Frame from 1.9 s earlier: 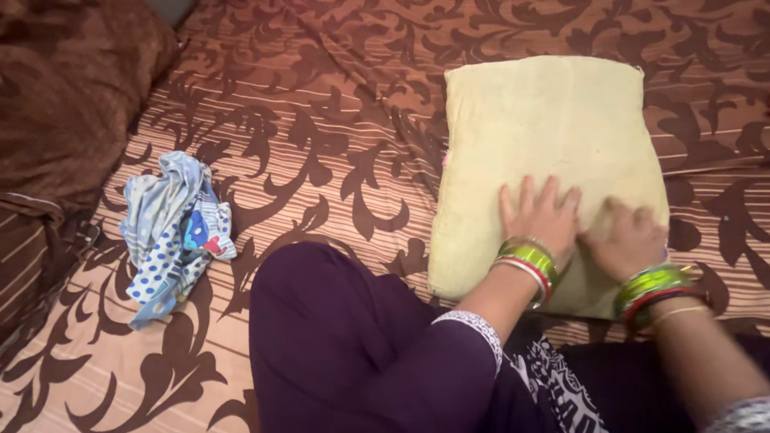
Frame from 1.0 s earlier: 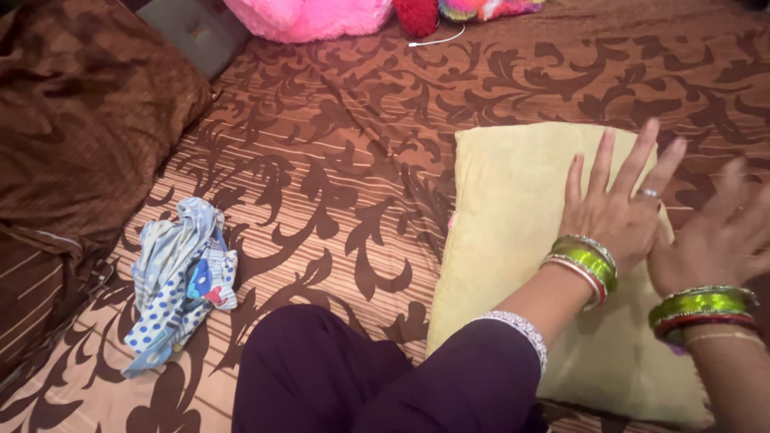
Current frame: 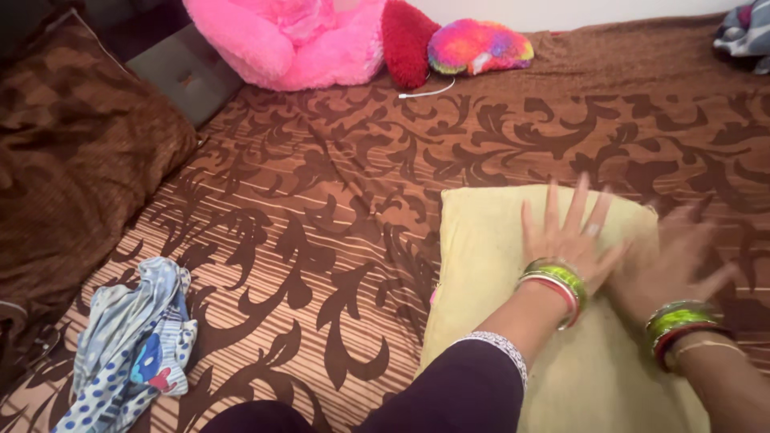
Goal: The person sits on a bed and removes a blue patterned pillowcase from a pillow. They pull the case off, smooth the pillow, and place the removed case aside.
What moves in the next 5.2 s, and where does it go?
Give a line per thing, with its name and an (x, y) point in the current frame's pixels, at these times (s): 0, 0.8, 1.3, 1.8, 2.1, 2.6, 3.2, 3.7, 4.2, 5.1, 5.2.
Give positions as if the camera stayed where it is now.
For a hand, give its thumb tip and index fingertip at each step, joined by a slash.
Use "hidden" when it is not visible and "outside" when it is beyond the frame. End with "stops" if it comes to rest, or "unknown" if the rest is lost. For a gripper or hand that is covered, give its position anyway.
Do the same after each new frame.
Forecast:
left hand: (620, 248)/(604, 197) (603, 206)/(596, 163) (604, 168)/(593, 129) (575, 192)/(558, 183) (529, 152)/(521, 119) (493, 189)/(483, 173) (500, 225)/(484, 193) (515, 291)/(500, 256) (491, 355)/(467, 306) outside/(395, 424) outside/(384, 412)
right hand: (634, 236)/(697, 196) (595, 216)/(627, 177) (599, 176)/(625, 171) (588, 200)/(601, 199) (549, 161)/(581, 131) (512, 209)/(530, 180) (502, 249)/(510, 215) (524, 303)/(543, 262) (502, 393)/(515, 335) outside/(473, 429) outside/(470, 423)

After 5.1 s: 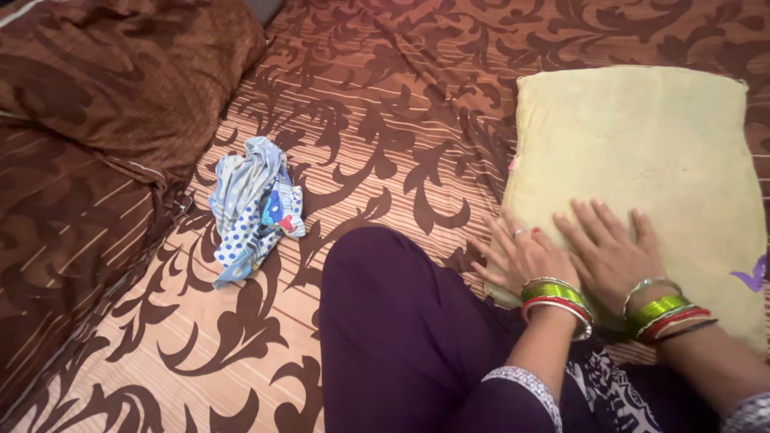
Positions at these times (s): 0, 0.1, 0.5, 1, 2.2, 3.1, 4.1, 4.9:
left hand: (533, 231)/(498, 206) (549, 206)/(509, 168) (566, 240)/(513, 218) (598, 222)/(559, 176) outside outside (720, 207)/(733, 180) (716, 241)/(739, 198)
right hand: (571, 254)/(559, 208) (573, 231)/(569, 182) (570, 291)/(568, 235) (644, 240)/(723, 212) outside (690, 223)/outside (694, 234)/(732, 212) (674, 253)/(739, 243)

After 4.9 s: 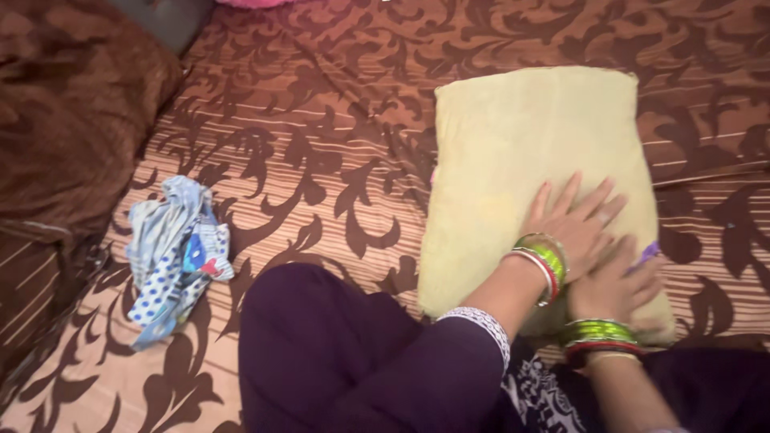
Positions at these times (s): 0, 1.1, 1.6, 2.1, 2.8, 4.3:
left hand: (611, 235)/(625, 190) (453, 233)/(415, 214) (438, 196)/(382, 195) (462, 226)/(443, 206) (446, 191)/(430, 172) (591, 158)/(582, 131)
right hand: (580, 249)/(635, 232) (503, 247)/(518, 204) (462, 179)/(463, 123) (459, 214)/(441, 188) (456, 194)/(449, 167) (585, 172)/(594, 139)

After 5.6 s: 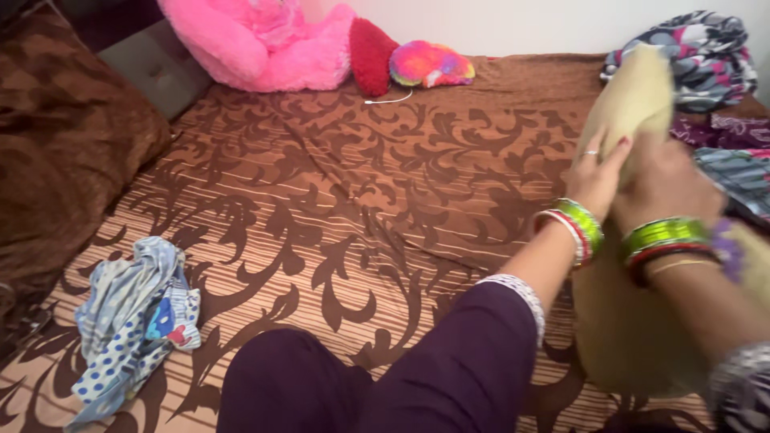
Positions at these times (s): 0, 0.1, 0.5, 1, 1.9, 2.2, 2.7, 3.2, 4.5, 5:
pale yellow pillow: (644, 235) (635, 260) (540, 270) (530, 269) stops
left hand: (625, 141)/(602, 127) (608, 157)/(586, 143) (489, 200)/(496, 207) (466, 255)/(447, 226) (461, 255)/(441, 230) (465, 215)/(451, 189) (459, 282)/(447, 256) (450, 317)/(423, 301) (537, 304)/(533, 264) (580, 284)/(604, 248)
right hand: (620, 176)/(649, 143) (594, 193)/(615, 171) (496, 233)/(496, 215) (486, 268)/(492, 238) (471, 274)/(473, 246) (480, 241)/(493, 211) (470, 292)/(469, 264) (465, 331)/(464, 291) (534, 320)/(556, 290) (611, 294)/(667, 289)

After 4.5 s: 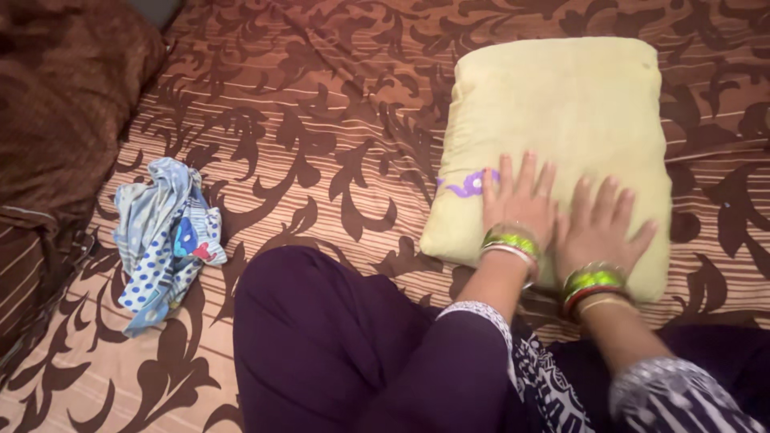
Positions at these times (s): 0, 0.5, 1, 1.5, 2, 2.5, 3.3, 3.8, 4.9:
left hand: (560, 192)/(558, 145) (618, 162)/(658, 109) (611, 191)/(624, 150) (626, 134)/(652, 66) (633, 50)/outside (556, 138)/(556, 109) (488, 107)/(467, 63) (488, 133)/(482, 101) (498, 186)/(470, 155)
right hand: (556, 212)/(587, 175) (658, 172)/(739, 158) (615, 209)/(661, 195) (626, 150)/(681, 130) (627, 74)/(664, 47) (568, 141)/(598, 113) (501, 130)/(507, 92) (494, 142)/(494, 110) (516, 210)/(521, 205)

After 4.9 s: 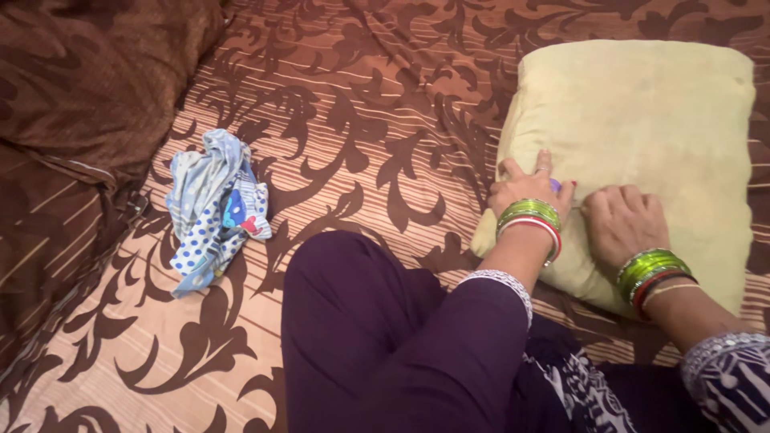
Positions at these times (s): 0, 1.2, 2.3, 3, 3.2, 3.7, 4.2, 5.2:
pale yellow pillow: (628, 171) (650, 215) (612, 267) stops
left hand: (571, 183)/(541, 148) (600, 98)/(574, 55) (573, 197)/(554, 154) (570, 195)/(551, 152) (670, 120)/(655, 45) (675, 199)/(662, 155) (709, 194)/(711, 152) (744, 119)/(741, 82)
right hand: (587, 212)/(592, 206) (615, 206)/(615, 212) (575, 207)/(581, 169) (576, 217)/(587, 171) (671, 132)/(744, 66) (658, 218)/(689, 183) (692, 212)/(754, 177) (737, 135)/outside

